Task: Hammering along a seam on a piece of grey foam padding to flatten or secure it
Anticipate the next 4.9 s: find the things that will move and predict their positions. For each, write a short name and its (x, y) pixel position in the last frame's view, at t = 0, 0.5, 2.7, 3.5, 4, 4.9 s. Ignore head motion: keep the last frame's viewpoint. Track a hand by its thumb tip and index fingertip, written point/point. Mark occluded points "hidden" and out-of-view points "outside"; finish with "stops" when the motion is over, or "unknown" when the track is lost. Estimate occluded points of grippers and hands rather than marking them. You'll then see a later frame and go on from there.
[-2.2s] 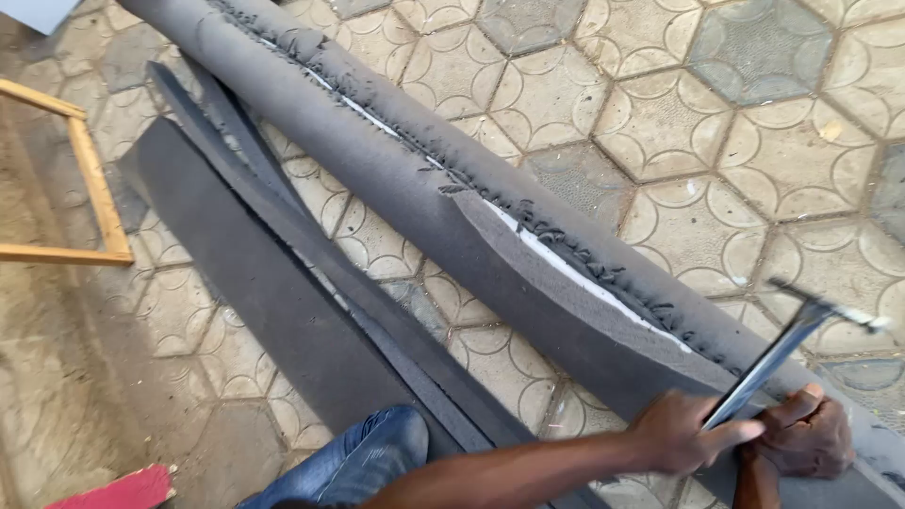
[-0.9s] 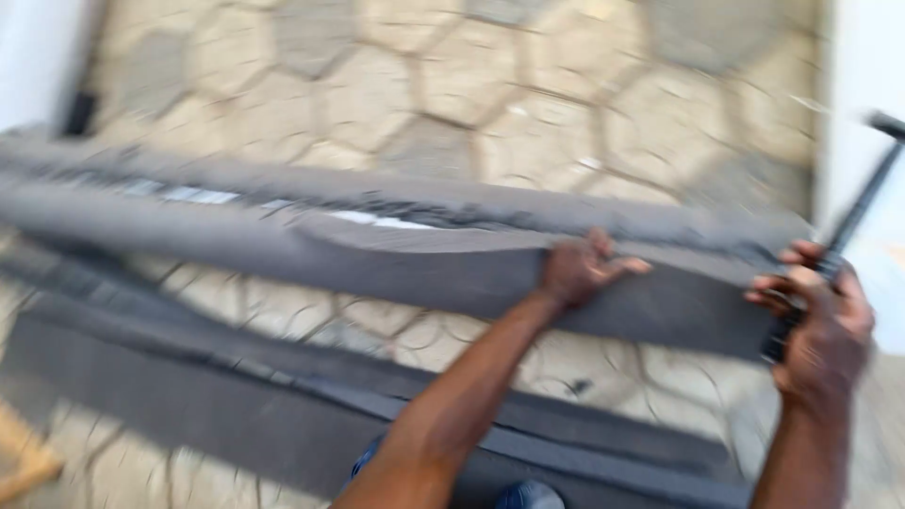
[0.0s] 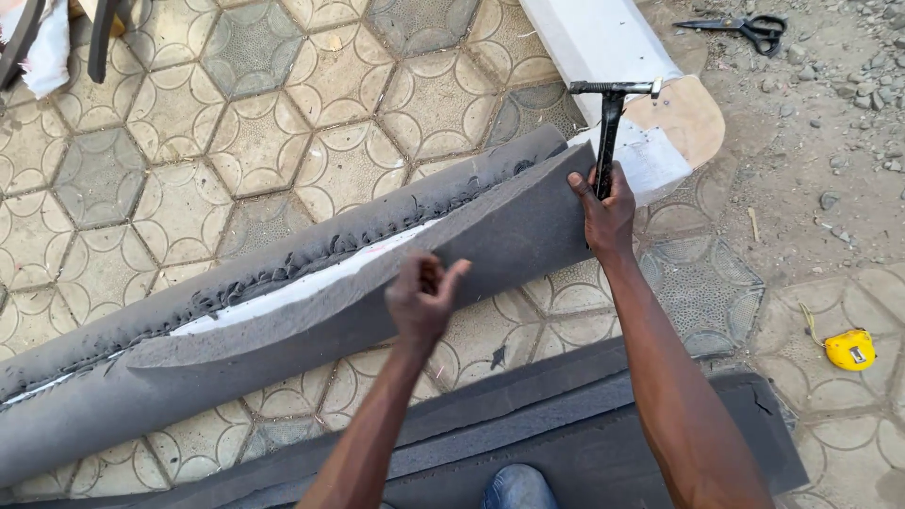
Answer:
black-handled hammer: (611, 124) (605, 124) hidden (552, 384) (570, 405) (570, 405)
grey foam padding sheet: (403, 290) (408, 262) (429, 264) (411, 243) (411, 232) (384, 251)
left hand: (467, 269)/(438, 267) (519, 196)/(482, 179) (502, 209)/(470, 195) (514, 195)/(485, 181) (514, 200)/(485, 182) (502, 173)/(469, 169)

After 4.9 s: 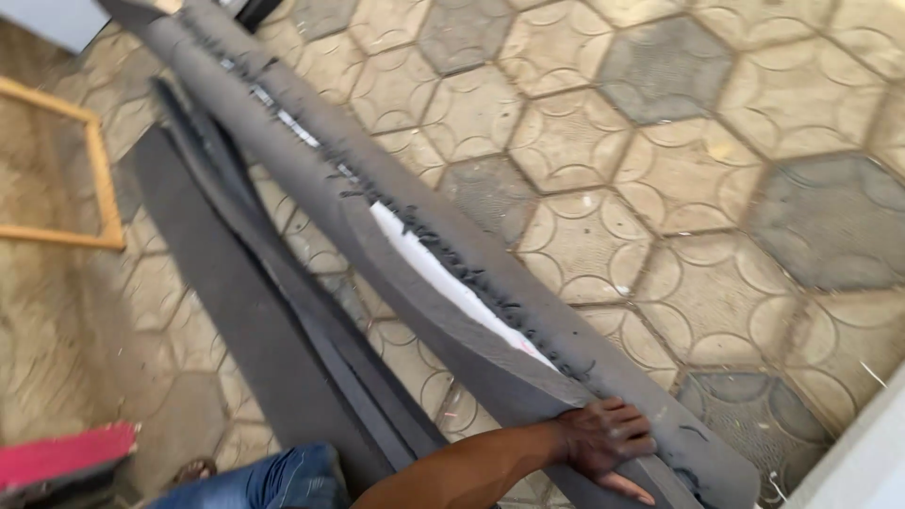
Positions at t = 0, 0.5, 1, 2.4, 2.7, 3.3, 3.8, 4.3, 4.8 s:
grey foam padding sheet: (516, 389) (491, 410) (390, 426) (535, 489) (549, 472) (552, 468) (560, 475) (534, 461) (452, 506)
left hand: (650, 506)/(639, 449) outside/(650, 450) outside (619, 507)/(638, 471) (619, 488)/(640, 464) (616, 482)/(630, 446) (623, 492)/(640, 464) (618, 492)/(630, 461) outside

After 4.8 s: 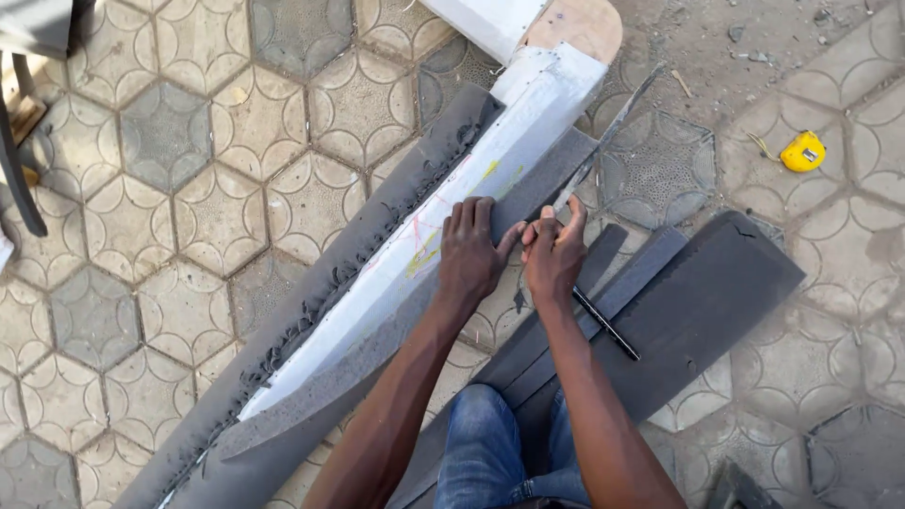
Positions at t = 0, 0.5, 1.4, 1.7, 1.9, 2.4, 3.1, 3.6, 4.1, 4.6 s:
hacksaw blade: (608, 137) (663, 173) (780, 223) (729, 141) (702, 156) (687, 177) (656, 161) (639, 171) (615, 184) (567, 259)
grey foam padding sheet: (417, 318) (502, 293) (639, 337) (639, 337) (639, 337) (553, 308) (578, 275) (568, 278) (558, 283) (539, 290)
left hand: (527, 226)/(494, 206) (626, 179)/(607, 172) (770, 175)/(774, 168) (734, 142)/(721, 157) (714, 157)/(700, 172) (646, 225)/(671, 184) (624, 197)/(630, 174) (621, 199)/(624, 182) (606, 194)/(616, 179) (575, 195)/(563, 170)
right hand: (549, 212)/(562, 200) (624, 250)/(611, 240) (884, 240)/(833, 201) (769, 274)/(732, 256) (725, 294)/(696, 278) (661, 262)/(639, 258) (639, 239)/(615, 248) (623, 255)/(604, 264) (606, 263)/(583, 272) (565, 338)/(546, 342)

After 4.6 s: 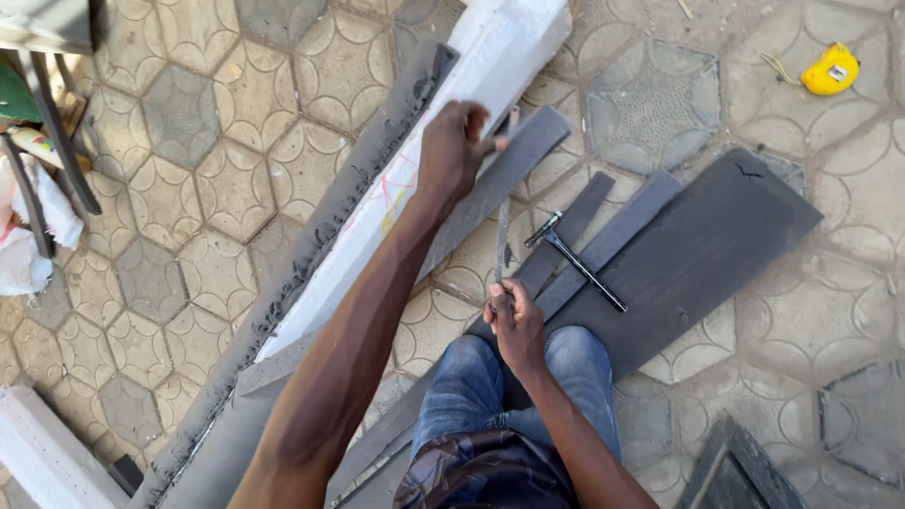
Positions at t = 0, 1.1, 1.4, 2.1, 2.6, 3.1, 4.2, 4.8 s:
hacksaw blade: (505, 209) (452, 261) (447, 208) (428, 217) (405, 290) (387, 315) (352, 346) (345, 330)
grey foam padding sheet: (445, 240) (414, 260) (412, 263) (403, 268) (396, 273) (390, 275) (374, 284) (370, 299)
short grey foam offcut strip: hidden (501, 132) (498, 133) (499, 187) (479, 186) (414, 180) (402, 209) (384, 199)
left hand: (502, 144)/(487, 118) (468, 166)/(457, 165) (468, 172)/(456, 170) (420, 242)/(412, 238) (409, 244)/(403, 240) (382, 240)/(372, 235) (350, 280)/(342, 285) (328, 309)/(314, 290)
right hand: (500, 287)/(487, 292) (452, 339)/(451, 351) (447, 285)/(450, 310) (429, 311)/(427, 333) (405, 364)/(407, 388) (392, 385)/(397, 404) (369, 406)/(377, 432) (364, 395)/(370, 410)

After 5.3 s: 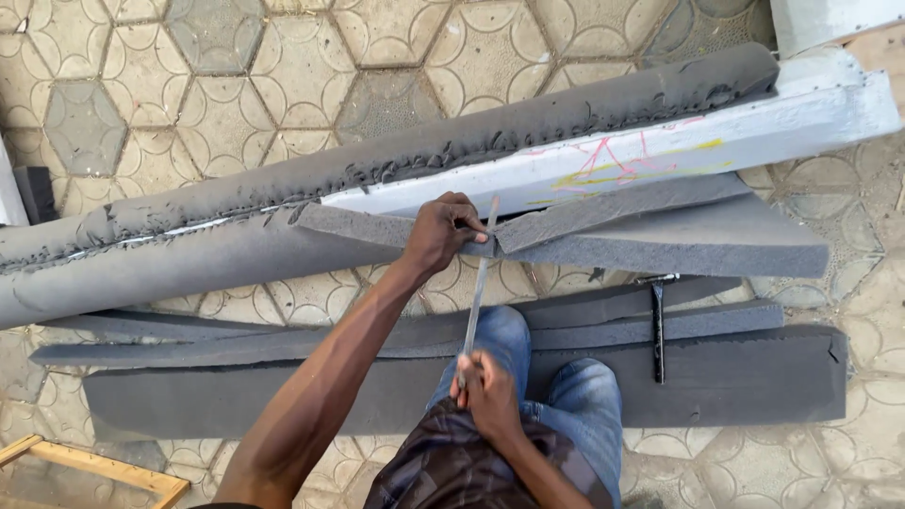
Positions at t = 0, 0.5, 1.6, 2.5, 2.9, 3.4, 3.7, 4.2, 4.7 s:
hacksaw blade: (481, 283) (467, 261) (638, 260) (590, 58) (583, 79) (604, 63) (600, 73) (752, 184) (733, 245)
grey foam padding sheet: (559, 252) (554, 245) (563, 245) (555, 169) (556, 176) (561, 158) (560, 155) (554, 176) (557, 179)
short grey foam offcut strip: (615, 209) (597, 209) (190, 322) (212, 295) stops
left hand: (492, 236)/(487, 231) (486, 227)/(482, 219) (308, 365)/(295, 368) (603, 178)/(591, 176) (622, 123)/(601, 123) (619, 114)/(600, 128) (626, 98)/(606, 69) (626, 121)/(612, 79) (624, 123)/(613, 79)
right hand: (468, 346)/(462, 361) (456, 326)/(449, 346) (669, 338)/(653, 335) (650, 113)/(645, 124) (655, 113)/(649, 125) (650, 68)/(652, 82) (643, 62)/(649, 80) (797, 201)/(772, 201) (656, 349)/(675, 347)

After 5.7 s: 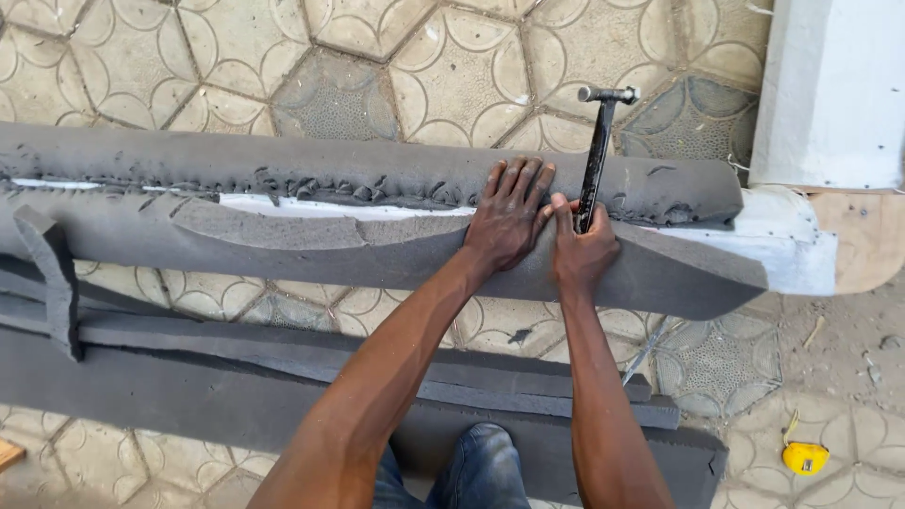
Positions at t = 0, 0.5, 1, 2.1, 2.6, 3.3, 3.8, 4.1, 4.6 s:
black-handled hammer: (598, 148) (582, 159) (585, 151) outside (568, 310) (614, 317) (579, 330) (669, 467) outside
grey foam padding sheet: (474, 254) (451, 258) (435, 246) (454, 269) (450, 266) (437, 263) (442, 261) (451, 259) (450, 259)
left hand: (555, 207)/(554, 166) (540, 219)/(543, 188) (522, 227)/(477, 177) (527, 222)/(498, 172) (520, 215)/(496, 171) (513, 213)/(494, 171) (517, 216)/(495, 173) (523, 212)/(505, 164) (520, 207)/(508, 160)
right hand: (558, 198)/(571, 212) (544, 212)/(560, 210) (541, 208)/(556, 213) outside (565, 383)/(584, 336) (586, 378)/(622, 359) (580, 415)/(600, 350) outside/(621, 475) outside

